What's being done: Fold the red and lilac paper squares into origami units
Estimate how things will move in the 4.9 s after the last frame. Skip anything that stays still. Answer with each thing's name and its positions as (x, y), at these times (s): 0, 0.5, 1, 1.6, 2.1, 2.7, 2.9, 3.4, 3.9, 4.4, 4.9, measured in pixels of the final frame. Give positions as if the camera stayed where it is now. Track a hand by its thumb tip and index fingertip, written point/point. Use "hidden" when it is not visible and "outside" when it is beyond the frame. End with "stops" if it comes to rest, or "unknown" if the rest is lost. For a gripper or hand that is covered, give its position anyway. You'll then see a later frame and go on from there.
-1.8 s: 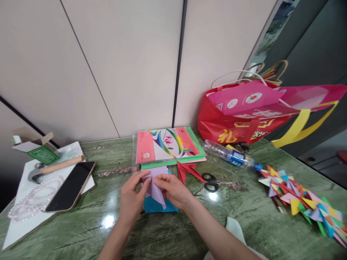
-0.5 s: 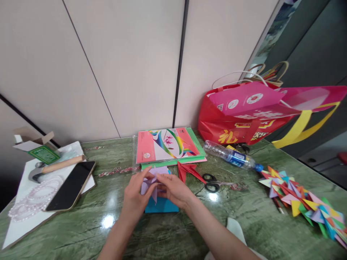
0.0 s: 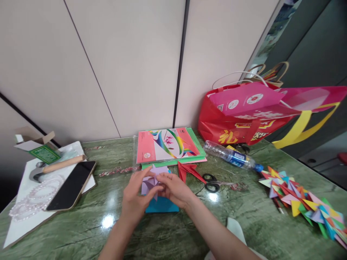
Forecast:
folded lilac origami unit: (150, 186) (153, 186) (150, 190) (150, 195) (149, 193) (153, 180) (152, 180) (152, 177) (154, 174) stops
left hand: (156, 184)/(150, 166) (147, 175)/(150, 175) (150, 178)/(151, 178) (152, 179)/(148, 192) (151, 177)/(150, 187) (156, 185)/(153, 180) (155, 183)/(153, 181) (153, 179)/(152, 184) (154, 179)/(154, 186) (157, 181)/(155, 184) (156, 183)/(155, 178)
right hand: (156, 176)/(157, 181) (156, 179)/(159, 183) (154, 183)/(158, 186) (153, 188)/(156, 183) (153, 186)/(156, 185) (157, 179)/(158, 175) (156, 181)/(158, 180) (155, 180)/(158, 179) (154, 180)/(158, 179) (155, 181)/(159, 177) (156, 177)/(158, 180)

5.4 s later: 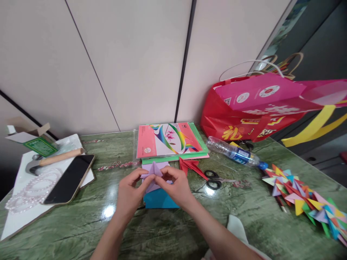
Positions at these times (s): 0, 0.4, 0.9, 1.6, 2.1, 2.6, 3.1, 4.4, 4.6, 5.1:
folded lilac origami unit: (154, 173) (150, 182) (149, 183) (154, 188) (153, 176) (153, 173) (156, 167) (182, 164) (180, 162) hidden
lilac paper square: (155, 186) (155, 186) (155, 186) (155, 186) (155, 186) (155, 186) (155, 186) (157, 173) (156, 171) (159, 166)
left hand: (154, 177)/(152, 177) (148, 174)/(148, 183) (153, 174)/(152, 179) (160, 179)/(157, 185) (155, 174)/(151, 184) (153, 172)/(153, 179) (158, 177)/(154, 185) (153, 185)/(157, 177) (149, 178)/(154, 176) (147, 175)/(155, 171)
right hand: (155, 178)/(157, 181) (152, 181)/(161, 181) (152, 180)/(158, 179) (157, 173)/(160, 175) (157, 174)/(159, 172) (155, 174)/(160, 166) (156, 173)/(159, 174) (193, 164)/(188, 156) (186, 162)/(182, 155) (165, 177)/(169, 152)

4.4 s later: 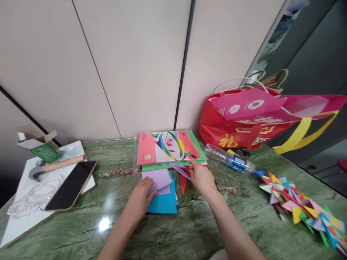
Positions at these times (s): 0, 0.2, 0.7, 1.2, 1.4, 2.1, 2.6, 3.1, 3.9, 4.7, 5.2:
lilac paper square: (157, 179) (156, 177) (159, 171) (160, 169) (160, 173) (158, 175) (159, 179) (159, 180) stops
left hand: (154, 191)/(158, 184) (150, 184)/(155, 182) (148, 180)/(155, 176) (154, 180)/(141, 161) (154, 179)/(143, 162) (158, 182)/(151, 169) (157, 182)/(153, 173) (156, 181)/(153, 173) (154, 178)/(153, 173) (156, 178)/(154, 173) (152, 183)/(150, 178)
right hand: (192, 170)/(188, 162) (185, 168)/(181, 161) (165, 182)/(169, 158) (165, 177)/(167, 170) (164, 177)/(166, 172) (163, 179)/(169, 158) (164, 176)/(167, 165) (164, 177)/(168, 169) (163, 178)/(167, 170) (166, 179)/(167, 172) (161, 184)/(160, 177)

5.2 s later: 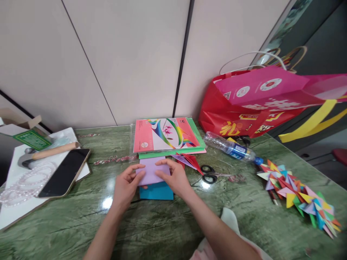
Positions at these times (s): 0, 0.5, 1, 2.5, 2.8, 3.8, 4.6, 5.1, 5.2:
lilac paper square: (154, 171) (153, 174) (152, 174) (153, 173) (152, 173) (153, 181) (152, 176) stops
left hand: (147, 172)/(145, 166) (146, 174)/(144, 168) (146, 174)/(144, 166) (155, 178)/(151, 167) (159, 180)/(155, 175) (150, 178)/(152, 173) (146, 175)/(146, 169) stops
right hand: (156, 173)/(156, 166) (155, 173)/(155, 167) (156, 174)/(158, 162) (160, 168)/(158, 165) (159, 168)/(157, 166) (155, 174)/(155, 168) (151, 186)/(155, 165) (152, 184)/(156, 173) (152, 181)/(156, 172)

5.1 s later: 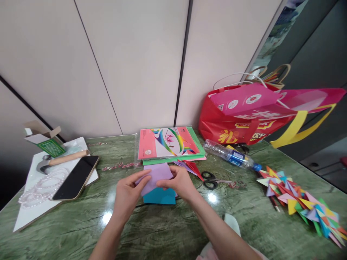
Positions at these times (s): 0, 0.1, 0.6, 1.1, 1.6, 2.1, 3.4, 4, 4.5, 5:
lilac paper square: (157, 178) (156, 177) (153, 173) (156, 176) (155, 177) (153, 175) (154, 174) (164, 165) (158, 171) (155, 172)
left hand: (150, 177)/(151, 171) (150, 176)/(150, 170) (145, 172)/(145, 167) (151, 175)/(151, 171) (149, 176)/(151, 172) (146, 173)/(147, 169) (155, 178)/(142, 163) (137, 169)/(130, 163) (148, 170)/(151, 168) (151, 179)/(153, 172)
right hand: (156, 184)/(160, 176) (157, 182)/(160, 175) (163, 170)/(165, 168) (158, 184)/(159, 170) (163, 180)/(165, 167) (169, 169)/(172, 162) (160, 178)/(156, 167) (169, 171)/(167, 159) (167, 173)/(163, 160) (165, 177)/(157, 164)

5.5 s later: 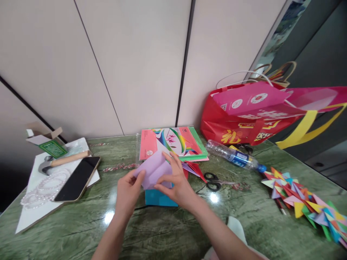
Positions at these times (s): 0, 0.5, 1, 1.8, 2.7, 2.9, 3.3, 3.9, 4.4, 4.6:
left hand: (146, 172)/(147, 169) (155, 177)/(154, 166) (158, 177)/(158, 168) (157, 175)/(157, 171) (159, 179)/(159, 173) (160, 181)/(160, 173) (160, 183)/(163, 177) (160, 184)/(163, 178) (160, 186)/(164, 181) (161, 185)/(165, 180)
right hand: (157, 187)/(158, 186) (161, 176)/(163, 176) (161, 177)/(165, 173) (160, 177)/(165, 173) (161, 177)/(166, 175) (161, 178)/(165, 176) stops

